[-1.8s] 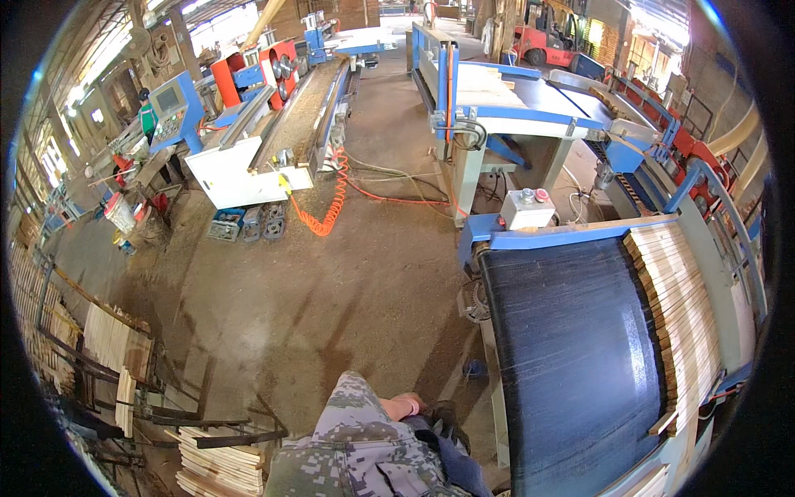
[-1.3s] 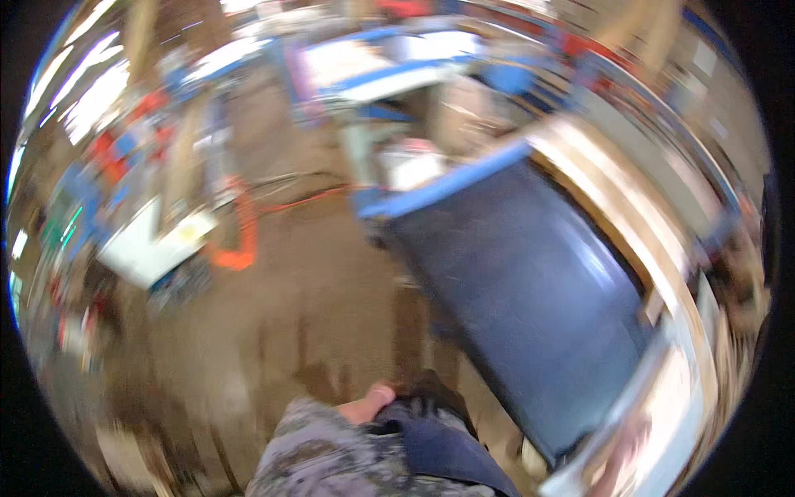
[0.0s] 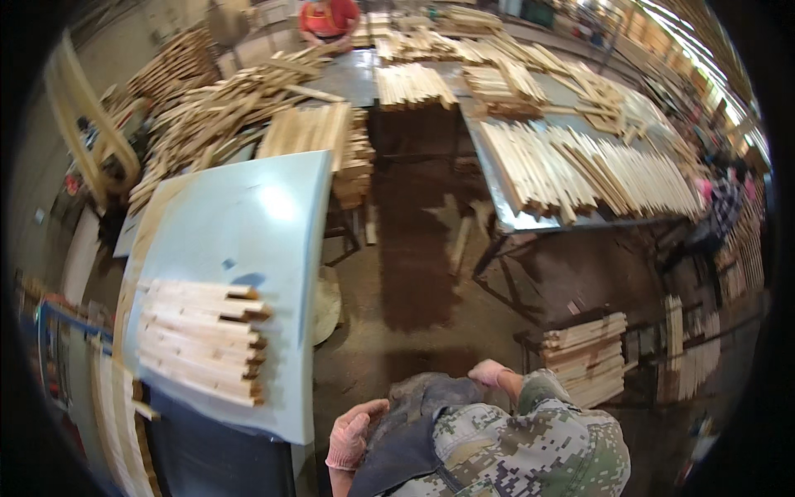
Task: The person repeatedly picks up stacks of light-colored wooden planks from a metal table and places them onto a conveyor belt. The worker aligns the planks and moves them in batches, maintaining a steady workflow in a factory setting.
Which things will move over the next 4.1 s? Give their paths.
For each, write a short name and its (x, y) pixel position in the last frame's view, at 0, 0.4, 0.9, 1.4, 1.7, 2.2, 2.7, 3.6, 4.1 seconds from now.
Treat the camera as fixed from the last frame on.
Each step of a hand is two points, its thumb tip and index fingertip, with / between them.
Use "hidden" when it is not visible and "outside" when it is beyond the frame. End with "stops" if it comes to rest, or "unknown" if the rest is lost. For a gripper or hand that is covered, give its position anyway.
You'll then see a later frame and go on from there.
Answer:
batch of pale wooden planks: (414, 86) (414, 86) (414, 86) (414, 86) (414, 86) (416, 81) (414, 83) (426, 91) (393, 78)
left hand: (364, 414)/(382, 404) (440, 305)/(447, 308) (452, 222)/(459, 231) (411, 149)/(417, 158) (385, 128)/(387, 138) (384, 107)/(371, 111) (387, 99)/(374, 100) (409, 105)/(405, 113) (382, 88)/(370, 99)
right hand: (471, 379)/(476, 381) (478, 314)/(478, 315) (487, 343)/(486, 351) (468, 195)/(466, 199) (456, 131)/(467, 135) (457, 105)/(463, 104) (440, 90)/(446, 88) (459, 110)/(458, 114) (431, 78)/(428, 86)

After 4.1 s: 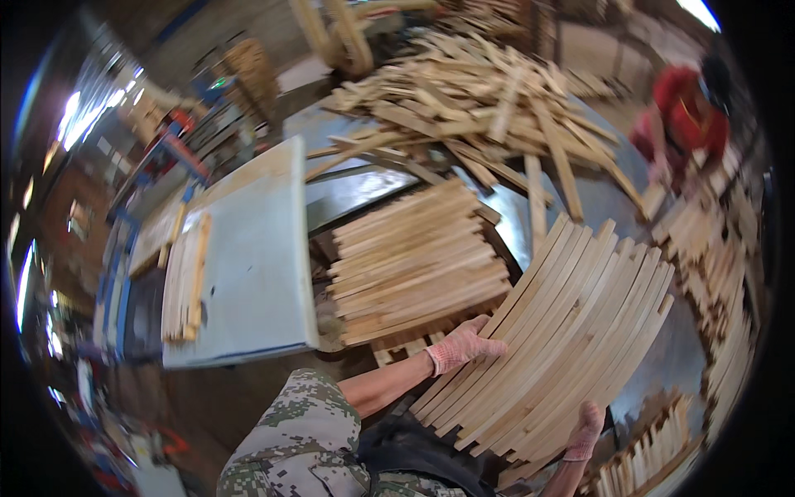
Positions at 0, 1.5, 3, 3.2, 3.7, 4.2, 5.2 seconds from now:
batch of pale wooden planks: (553, 348) (256, 269) (229, 265) (227, 262) (231, 262) (233, 266) (239, 261)
single brownish wooden plank: hidden hidden hidden hidden (233, 256) (234, 259) (205, 269)
left hand: (505, 349)/(501, 323) (210, 262)/(193, 252) (191, 286)/(179, 278) (230, 292)/(214, 270) (235, 293)/(220, 274) (236, 292)/(221, 274) (194, 277)/(205, 265)
right hand: (593, 404)/(593, 390) (284, 253)/(295, 245) (238, 219)/(246, 200) (232, 203)/(236, 190) (227, 198)/(231, 189) (230, 204)/(237, 199) (236, 198)/(243, 193)

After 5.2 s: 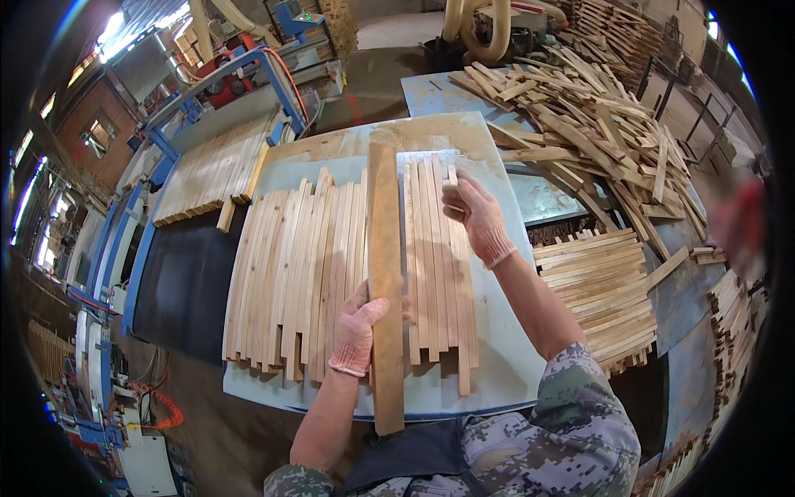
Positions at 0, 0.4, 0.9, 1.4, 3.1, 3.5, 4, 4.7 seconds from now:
single brownish wooden plank: (385, 283) (370, 304) (385, 276) (597, 360) hidden hidden hidden hidden
left hand: (384, 303)/(391, 277) (364, 312)/(373, 285) (371, 266)/(382, 243) (506, 376)/(523, 356) (524, 480)/(525, 473) (497, 490)/(498, 485) outside outside
right hand: (463, 182)/(456, 174) (484, 239)/(490, 227) (412, 367)/(399, 357) (541, 440)/(542, 425) outside/(443, 495) outside/(400, 496) outside unknown

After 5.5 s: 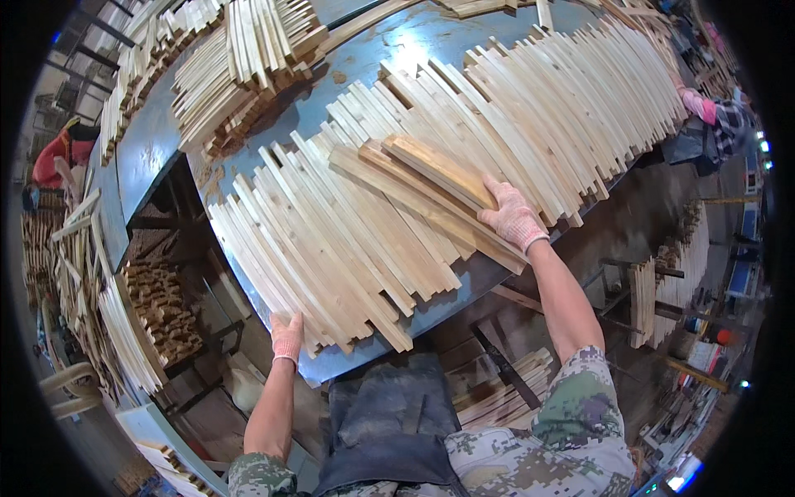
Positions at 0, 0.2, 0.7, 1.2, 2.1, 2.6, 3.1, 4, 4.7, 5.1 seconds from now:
small bundle of darker wooden planks: (429, 196) (422, 196) (421, 197) (395, 274) (347, 372) (486, 482) (499, 446) (497, 428) (497, 428) hidden
left hand: (299, 315)/(275, 311) (301, 314)/(274, 312) (301, 312)/(278, 310) (409, 340)/(400, 317) (346, 406)/(339, 388) (382, 457)/(397, 436) (341, 429)/(340, 412) (343, 435)/(336, 419) (281, 369)/(284, 364) (265, 320)/(265, 320)
right hand: (482, 220)/(489, 178) (478, 229)/(483, 183) (481, 240)/(471, 196) (403, 316)/(405, 290) (321, 385)/(381, 368) (443, 480)/(487, 458) (475, 439)/(496, 441) (468, 423)/(470, 418) (427, 366)/(447, 355) (452, 267)/(479, 253)

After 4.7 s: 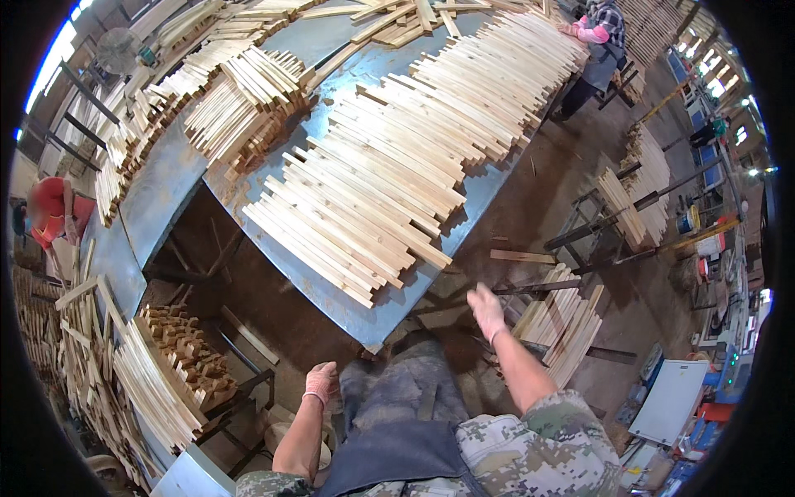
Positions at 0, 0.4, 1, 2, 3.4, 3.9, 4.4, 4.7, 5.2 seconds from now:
batch of pale knotty wooden planks: (354, 214) (354, 214) (338, 228) (327, 295) outside outside hidden outside outside
left hand: (333, 362)/(334, 361) (308, 309)/(306, 317) (273, 270)/(289, 275) (306, 339)/(307, 331) outside outside outside outside unknown
right hand: (470, 294)/(481, 285) (454, 205)/(470, 193) (416, 188)/(421, 176) (396, 253)/(392, 248) outside outside outside outside outside

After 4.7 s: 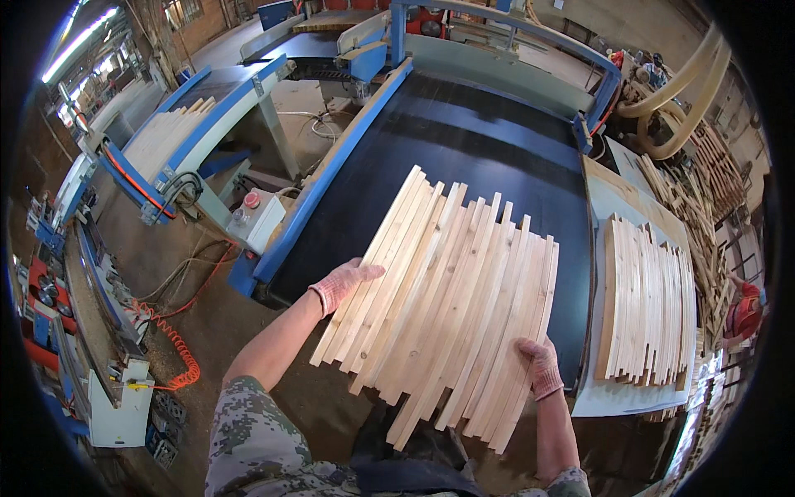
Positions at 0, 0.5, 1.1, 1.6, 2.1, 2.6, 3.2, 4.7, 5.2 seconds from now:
batch of pale wooden planks: (627, 302) (627, 302) (627, 302) (627, 302) (603, 303) (612, 297) (526, 262) (515, 259) (515, 259)
batch of pale wooden planks: (671, 311) (671, 311) (671, 311) (671, 311) (664, 316) (664, 305) (616, 286) (644, 299) (645, 298)
batch of pale knotty wooden planks: (441, 304) (413, 241) (421, 220) (433, 223) stops
left hand: (383, 268)/(379, 264) (360, 224)/(337, 199) (424, 280)/(423, 249) (571, 321)/(566, 291) (603, 329)/(594, 297) (602, 334)/(589, 294) (495, 297)/(478, 263) (586, 302)/(577, 269) (584, 299)/(581, 269)
right hand: (523, 339)/(523, 325) (483, 258)/(488, 251) (467, 248)/(469, 244) (669, 295)/(678, 292) (676, 333)/(681, 327) (681, 314)/(676, 325) (633, 295)/(642, 289) (618, 274)/(628, 255) (593, 284)/(600, 264)

